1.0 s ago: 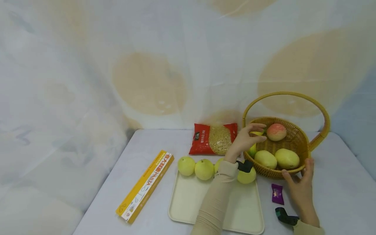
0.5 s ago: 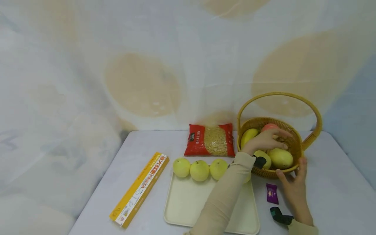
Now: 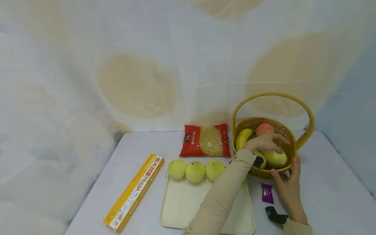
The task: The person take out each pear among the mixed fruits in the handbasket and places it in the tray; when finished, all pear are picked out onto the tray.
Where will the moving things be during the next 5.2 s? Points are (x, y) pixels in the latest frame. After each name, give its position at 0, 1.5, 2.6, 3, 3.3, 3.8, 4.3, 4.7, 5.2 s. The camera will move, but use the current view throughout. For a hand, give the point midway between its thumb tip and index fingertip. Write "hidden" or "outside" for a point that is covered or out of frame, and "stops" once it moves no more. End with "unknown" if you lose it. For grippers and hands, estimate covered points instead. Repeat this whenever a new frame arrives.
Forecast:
large yellow pear: (276, 158) (277, 160) (280, 149) (284, 148) (284, 149) (272, 170) (260, 193) (241, 198) (237, 194)
left hand: (286, 149) (287, 159) (287, 140) (284, 136) (282, 137) (268, 157) (256, 180) (240, 188) (237, 185)

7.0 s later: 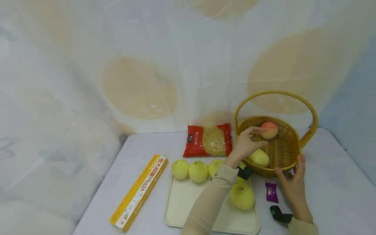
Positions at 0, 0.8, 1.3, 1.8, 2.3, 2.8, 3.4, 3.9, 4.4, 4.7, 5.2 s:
pale yellow pear: (258, 158) (258, 158) (258, 158) (262, 160) (268, 160) (270, 156) (268, 142) (264, 139) (254, 145) (249, 152) (236, 161)
left hand: (267, 137) (272, 146) (272, 149) (272, 153) (276, 163) (279, 154) (273, 135) (269, 132) (259, 138) (253, 145) (239, 154)

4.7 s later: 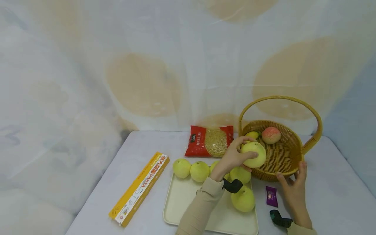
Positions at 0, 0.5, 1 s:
pale yellow pear: (253, 155) (240, 163) (231, 176)
left hand: (257, 148) (243, 156) (234, 169)

